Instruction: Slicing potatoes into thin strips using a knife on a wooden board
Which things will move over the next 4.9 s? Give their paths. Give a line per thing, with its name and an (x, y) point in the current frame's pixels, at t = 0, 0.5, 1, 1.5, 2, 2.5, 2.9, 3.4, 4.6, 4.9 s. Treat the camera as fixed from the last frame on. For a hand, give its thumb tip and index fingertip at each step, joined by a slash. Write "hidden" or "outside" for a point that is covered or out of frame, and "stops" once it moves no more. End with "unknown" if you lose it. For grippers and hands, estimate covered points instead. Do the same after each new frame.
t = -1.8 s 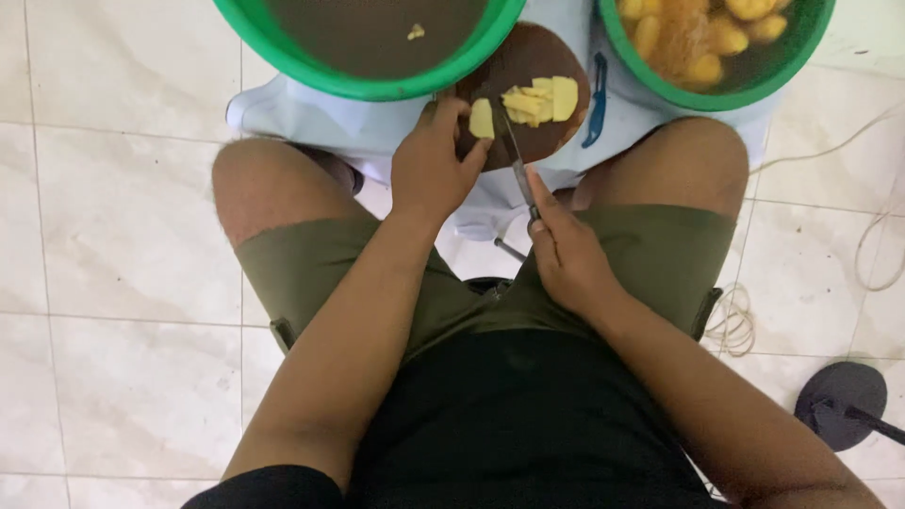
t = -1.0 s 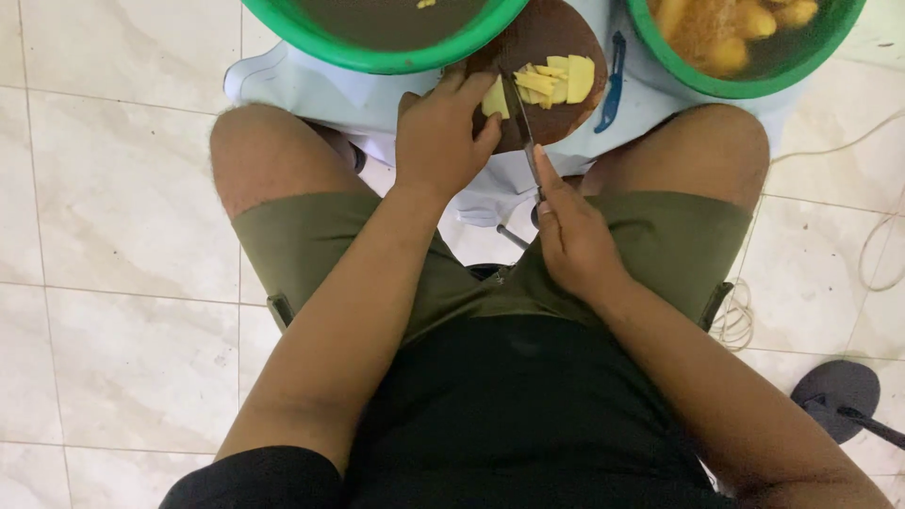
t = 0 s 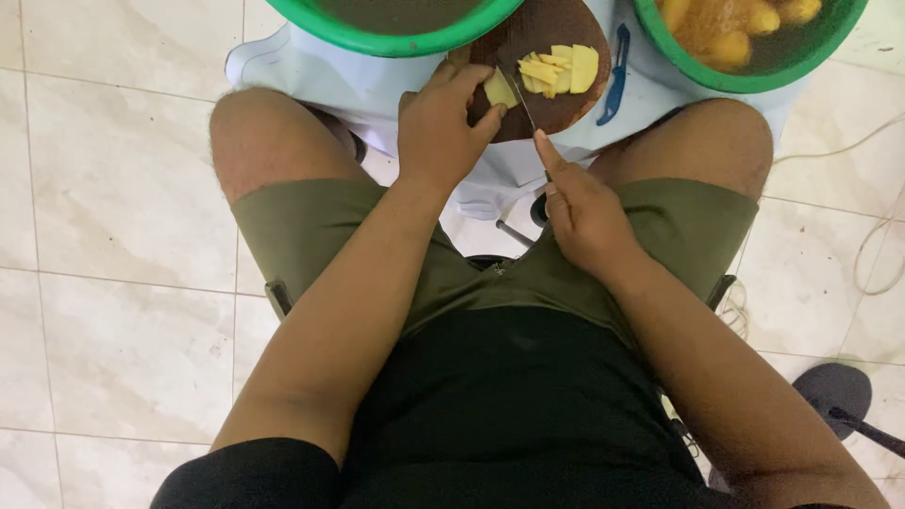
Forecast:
kitchen knife with steel blade: (533, 124) (533, 120) (534, 120) (528, 120) (521, 119) stops

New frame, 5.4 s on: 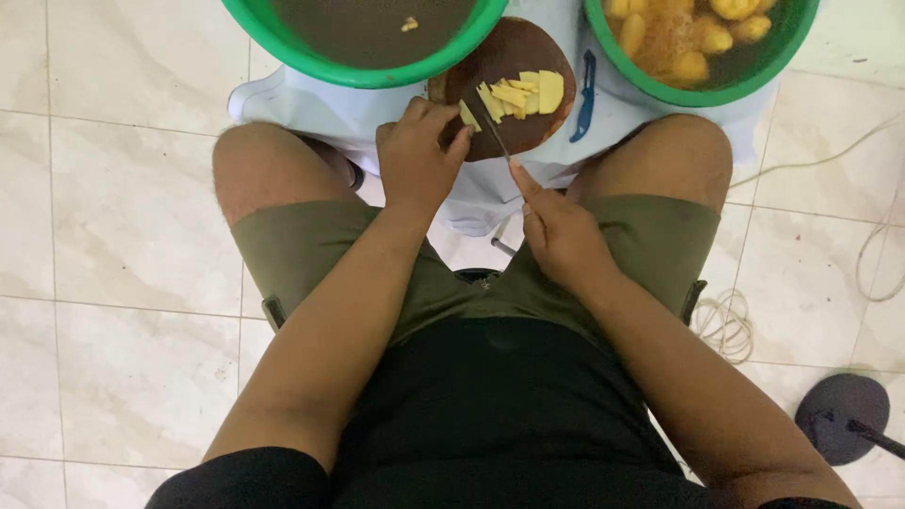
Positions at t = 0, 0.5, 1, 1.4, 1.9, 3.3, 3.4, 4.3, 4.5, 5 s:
left hand: (468, 130)/(457, 113) (464, 132)/(458, 117) (464, 129)/(459, 116) (464, 127)/(457, 113) (461, 129)/(453, 112) (460, 127)/(453, 110) (463, 125)/(454, 108) (455, 130)/(440, 105) stops
right hand: (527, 207)/(508, 163) (526, 207)/(503, 161) (519, 204)/(501, 157) (521, 205)/(502, 161) (516, 208)/(504, 168) (514, 209)/(495, 161) (518, 207)/(497, 161) (513, 219)/(503, 170) (516, 218)/(506, 169) (508, 215)/(501, 165)

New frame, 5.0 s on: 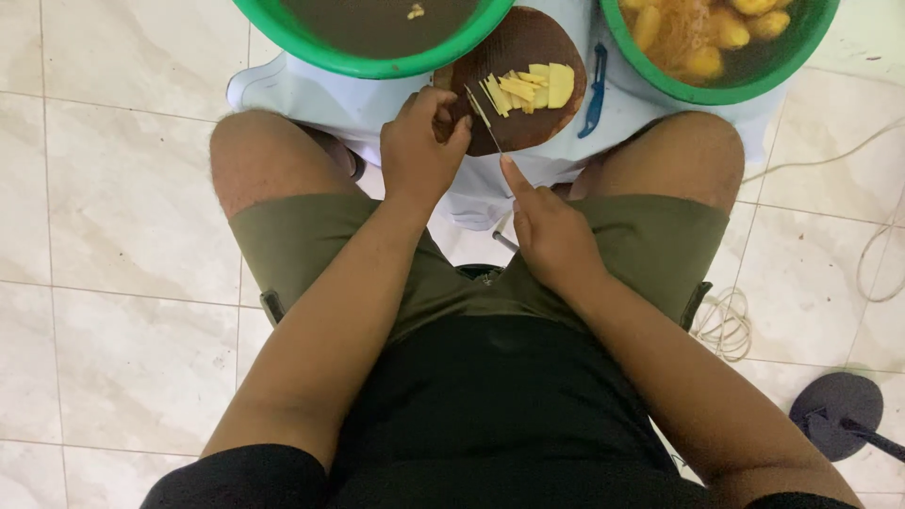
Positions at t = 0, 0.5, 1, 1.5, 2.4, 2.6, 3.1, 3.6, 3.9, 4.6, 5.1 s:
kitchen knife with steel blade: (495, 141) (509, 154) (561, 129) (561, 146) (572, 169) (565, 173) (553, 172) (550, 144) (527, 158) (529, 148) (523, 144)
yellow potato slice: (540, 75) (540, 75) (540, 75) (540, 75) (553, 75) (556, 75) (542, 51) (473, 126) (471, 119) (492, 107) (493, 110)
pile of thin potato strips: (515, 92) (515, 92) (529, 88) (536, 89) hidden hidden (537, 107) (529, 99) (551, 79) stops
left hand: (462, 125)/(449, 103) (468, 123)/(463, 114) (514, 94)/(529, 70) (524, 62)/(525, 62) (552, 65)/(549, 63) (545, 70)/(544, 59) (533, 61)/(540, 37) (466, 130)/(463, 107) (462, 118)/(461, 99) (489, 130)/(480, 93) (493, 130)/(481, 99)
right hand: (516, 211)/(509, 160) (541, 198)/(523, 154) (580, 204)/(584, 158) (587, 219)/(586, 172) (599, 245)/(602, 196) (591, 246)/(591, 205) (583, 237)/(576, 202) (573, 192)/(559, 160) (556, 202)/(539, 174) (553, 206)/(537, 155) (546, 203)/(528, 152)

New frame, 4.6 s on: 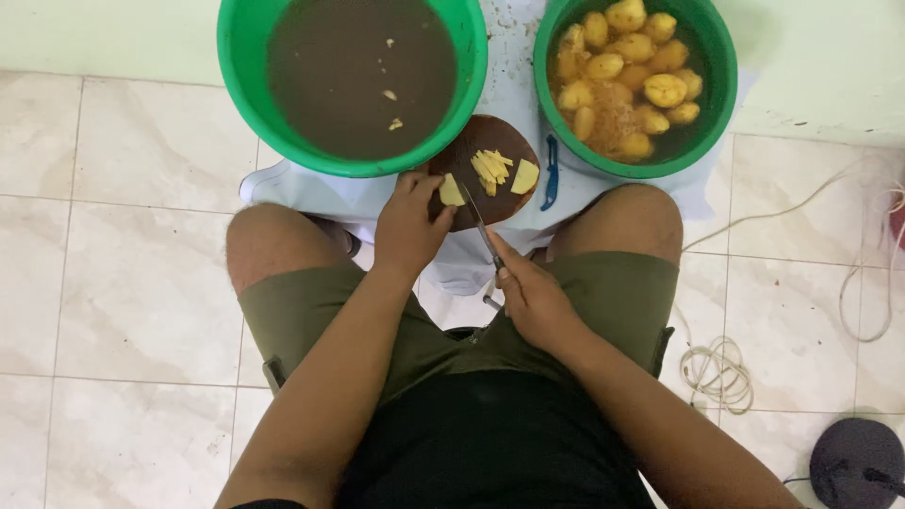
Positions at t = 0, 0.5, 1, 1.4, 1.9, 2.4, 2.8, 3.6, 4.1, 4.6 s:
right hand: (509, 271)/(490, 229) (504, 268)/(484, 226) (502, 259)/(480, 218) (507, 273)/(487, 232) (504, 271)/(487, 235) (500, 263)/(482, 224) (501, 274)/(485, 234) (498, 270)/(481, 228) (489, 275)/(472, 234) (498, 277)/(481, 237)

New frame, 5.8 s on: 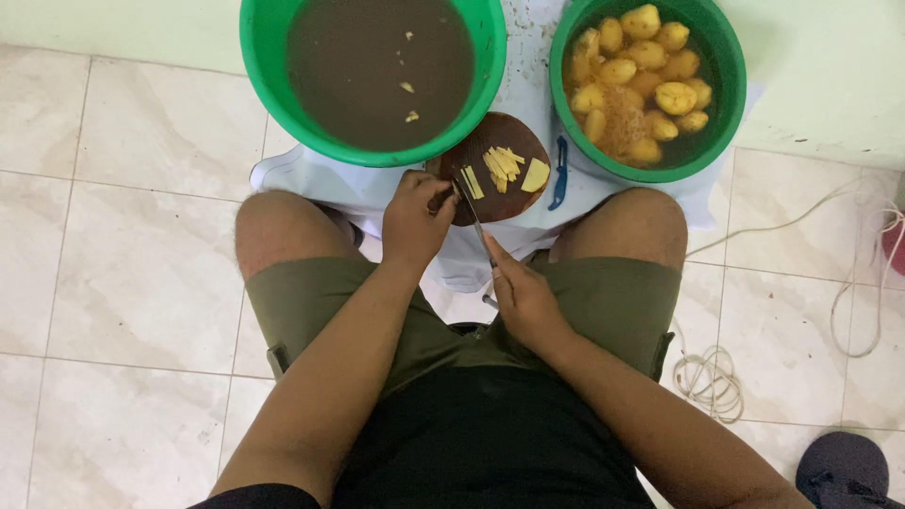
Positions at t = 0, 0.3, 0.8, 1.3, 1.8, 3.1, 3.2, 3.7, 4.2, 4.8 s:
kitchen knife with steel blade: (475, 218) (475, 217) (475, 216) (498, 220) (519, 232) (539, 253) (538, 250) (499, 237) (515, 215) (497, 213)
yellow potato slice: (534, 175) (534, 175) (534, 175) (534, 175) (534, 175) hidden hidden (418, 201) (464, 191) (471, 187)
left hand: (451, 197)/(446, 188) (451, 200)/(445, 190) (452, 198)/(444, 187) (462, 197)/(462, 193) (493, 212)/(487, 191) (511, 167)/(498, 164) (500, 157)/(500, 152) (415, 215)/(405, 212) (460, 198)/(454, 182) (467, 204)/(457, 176)
right hand: (501, 273)/(484, 234) (502, 271)/(486, 234) (498, 270)/(483, 229) (518, 273)/(514, 237) (539, 280)/(538, 252) (574, 315)/(571, 284) (575, 313)/(570, 283) (532, 275)/(514, 244) (543, 255)/(526, 230) (519, 265)/(503, 221)

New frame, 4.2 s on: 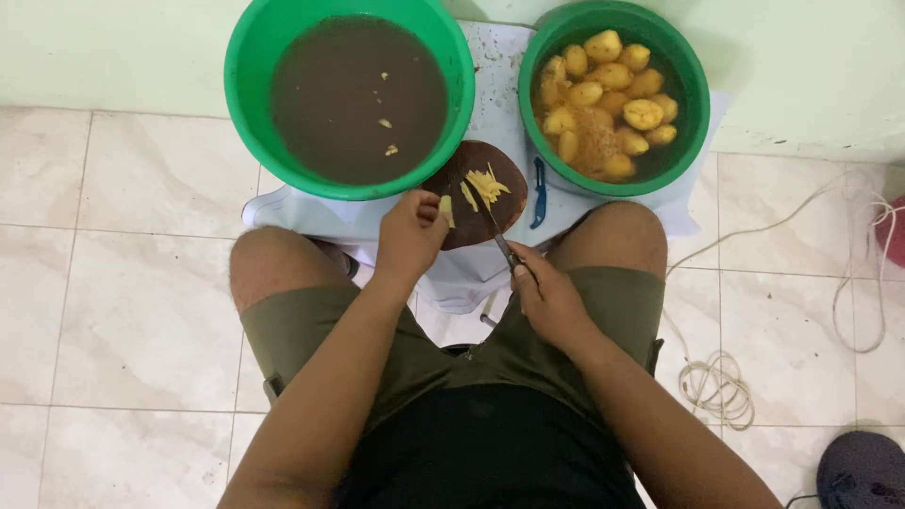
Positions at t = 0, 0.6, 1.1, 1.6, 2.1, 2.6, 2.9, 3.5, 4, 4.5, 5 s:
kitchen knife with steel blade: (496, 230) (477, 230) (475, 231) (474, 231) (473, 230) (470, 235) (473, 230) (467, 235) (467, 231) (464, 236) (480, 246)
right hand: (526, 268)/(509, 245) (502, 279)/(484, 237) (501, 282)/(483, 241) (496, 282)/(480, 242) (499, 283)/(483, 246) (496, 287)/(477, 249) (494, 281)/(479, 240) (492, 284)/(476, 245) (494, 284)/(475, 244) (487, 285)/(469, 246) (507, 283)/(490, 247)

